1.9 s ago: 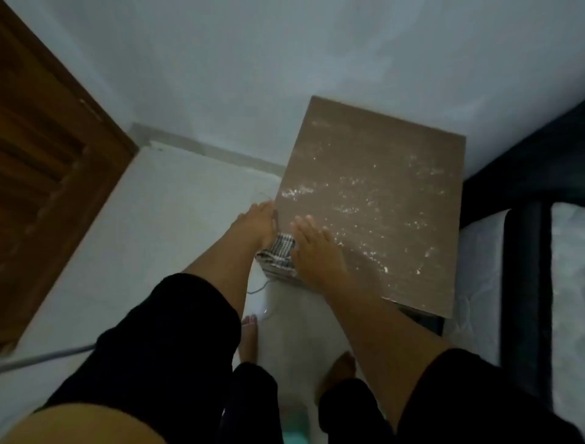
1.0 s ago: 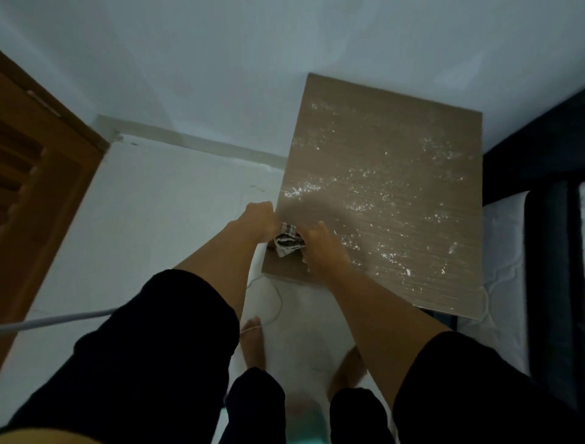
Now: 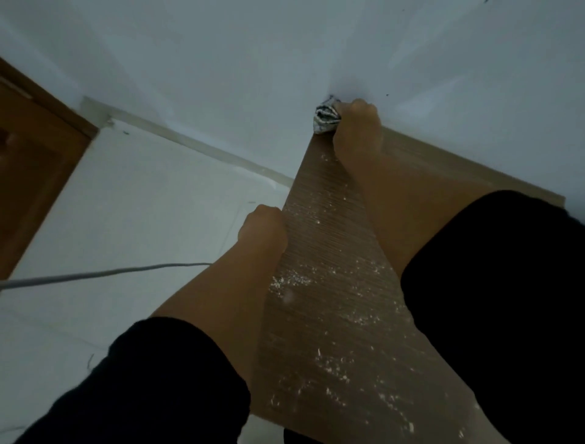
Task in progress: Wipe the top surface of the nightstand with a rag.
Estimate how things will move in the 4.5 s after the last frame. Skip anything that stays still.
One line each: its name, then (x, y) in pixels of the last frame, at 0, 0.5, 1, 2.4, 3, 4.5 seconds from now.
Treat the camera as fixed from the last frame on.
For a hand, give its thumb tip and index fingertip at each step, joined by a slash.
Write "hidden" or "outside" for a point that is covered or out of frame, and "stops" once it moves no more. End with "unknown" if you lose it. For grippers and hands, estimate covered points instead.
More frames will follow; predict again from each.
checkered rag: (327, 115) (311, 149) (283, 279) (333, 258) (398, 190) (414, 245)
left hand: (275, 236)/(275, 225) (276, 241)/(269, 217) (263, 293)/(245, 245) (295, 240)/(297, 194) (336, 253)/(345, 190) (360, 265)/(373, 207)
right hand: (353, 117)/(343, 106) (331, 148)/(330, 138) (290, 274)/(282, 264) (339, 264)/(330, 238) (416, 189)/(409, 168) (423, 246)/(422, 226)

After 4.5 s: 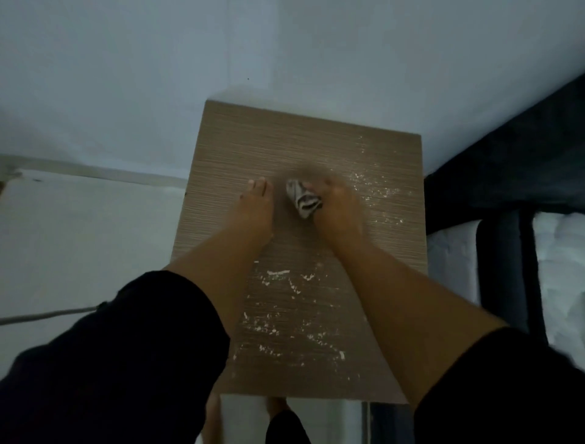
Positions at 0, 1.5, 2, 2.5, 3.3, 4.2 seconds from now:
checkered rag: (303, 199) (310, 270) (355, 135) (348, 154) (354, 225) (371, 188)
left hand: (266, 229)/(264, 176) (282, 224)/(284, 182) (311, 208)/(317, 160) (306, 212)/(317, 161) (324, 215)/(322, 186) (335, 204)/(338, 162)
right hand: (309, 196)/(306, 181) (318, 268)/(305, 248) (363, 130)/(359, 118) (357, 147)/(349, 134) (359, 220)/(354, 209) (384, 180)/(372, 175)

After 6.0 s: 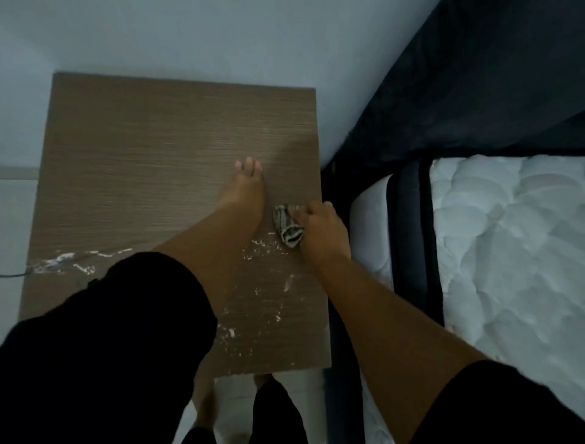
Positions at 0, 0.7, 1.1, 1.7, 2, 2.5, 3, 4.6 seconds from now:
checkered rag: (289, 226) (205, 191) (117, 219) (8, 317) (10, 389) (79, 333) (84, 248) (142, 254)
left hand: (250, 192)/(250, 157) (78, 225)/(77, 192) (29, 235)/(54, 195) outside/(29, 249) outside/(23, 274) (25, 324)/(40, 267) (44, 317)/(44, 255) (99, 334)/(87, 264)
right hand: (306, 220)/(291, 204) (220, 180)/(216, 178) (128, 207)/(128, 198) (6, 306)/(7, 289) (14, 388)/(8, 358) (78, 334)/(71, 312) (94, 234)/(100, 230) (158, 244)/(161, 233)

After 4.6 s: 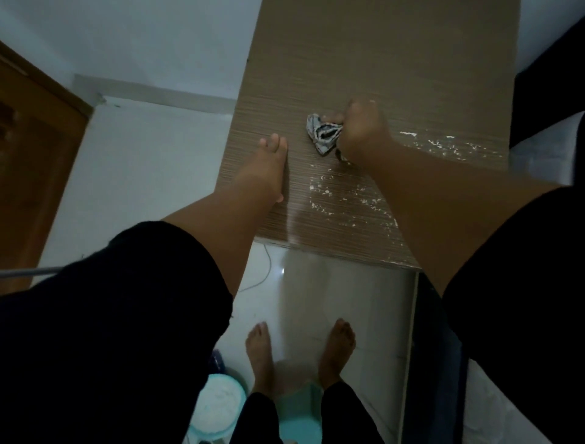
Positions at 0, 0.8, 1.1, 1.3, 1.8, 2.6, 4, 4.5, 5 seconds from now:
checkered rag: (324, 134) (346, 206) (377, 129) (378, 120) (363, 216) (418, 143) (440, 232) (453, 144) (439, 237)
left hand: (275, 197)/(278, 132) (314, 200)/(314, 139) (321, 198)/(323, 133) (321, 199)/(326, 133) (321, 198)/(324, 133) (369, 207)/(374, 141) (414, 212)/(419, 153) (417, 215)/(428, 145) (414, 217)/(416, 154)
right hand: (347, 121)/(344, 117) (351, 192)/(354, 185) (395, 124)/(387, 113) (397, 118)/(405, 104) (375, 224)/(363, 196) (437, 130)/(430, 127) (450, 235)/(442, 215) (491, 134)/(485, 123) (460, 231)/(447, 221)

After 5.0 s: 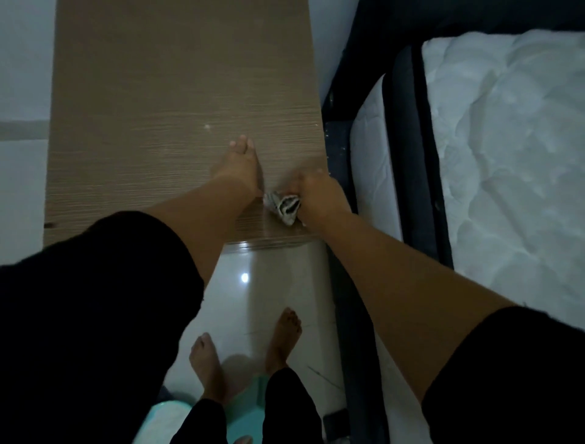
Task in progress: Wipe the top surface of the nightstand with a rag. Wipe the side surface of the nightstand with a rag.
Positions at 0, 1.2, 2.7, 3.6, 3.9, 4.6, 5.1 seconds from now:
checkered rag: (283, 207) (301, 147) (347, 150) (345, 241) (326, 247) (71, 271) (89, 279)
brown wooden drawer: hidden hidden (239, 243) (239, 243) (239, 243) (239, 243) (222, 242)
left hand: (258, 194)/(245, 138) (275, 202)/(271, 138) (320, 145)/(310, 113) (242, 209)/(229, 177) (165, 230)/(148, 202) (24, 273)/(45, 242) (78, 284)/(79, 252)
right hand: (296, 197)/(288, 191) (315, 137)/(308, 132) (352, 156)/(345, 136) (347, 240)/(333, 238) (327, 255)/(320, 240) (88, 277)/(73, 258) (98, 283)/(74, 271)

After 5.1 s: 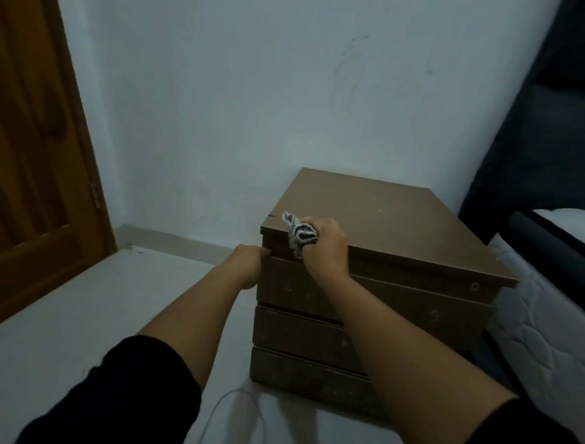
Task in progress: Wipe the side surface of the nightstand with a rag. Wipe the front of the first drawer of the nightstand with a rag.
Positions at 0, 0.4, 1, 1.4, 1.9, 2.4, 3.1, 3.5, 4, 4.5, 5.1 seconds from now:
checkered rag: (300, 233) (307, 239) (277, 272) (340, 285) (451, 311) (475, 321) (367, 288) (278, 268) (273, 307) (303, 299) (305, 308)
brown wooden drawer: (367, 303) (358, 309) (374, 317) (358, 326) (353, 314) (361, 307) stops
left hand: (255, 265)/(268, 246) (260, 265)/(272, 255) (264, 262)/(267, 260) (309, 271)/(316, 271) (355, 283)/(368, 281) (365, 276)/(370, 276) (296, 273)/(290, 258) (238, 266)/(256, 264) (235, 265)/(260, 261) (280, 269)/(283, 253) (291, 277)/(286, 256)
right hand: (303, 240)/(296, 222) (321, 239)/(297, 212) (279, 265)/(272, 263) (343, 283)/(335, 279) (460, 308)/(450, 301) (487, 331)/(471, 307) (377, 303)/(376, 267) (291, 281)/(286, 261) (278, 310)/(277, 304) (311, 310)/(310, 290) (316, 321)/(313, 307)

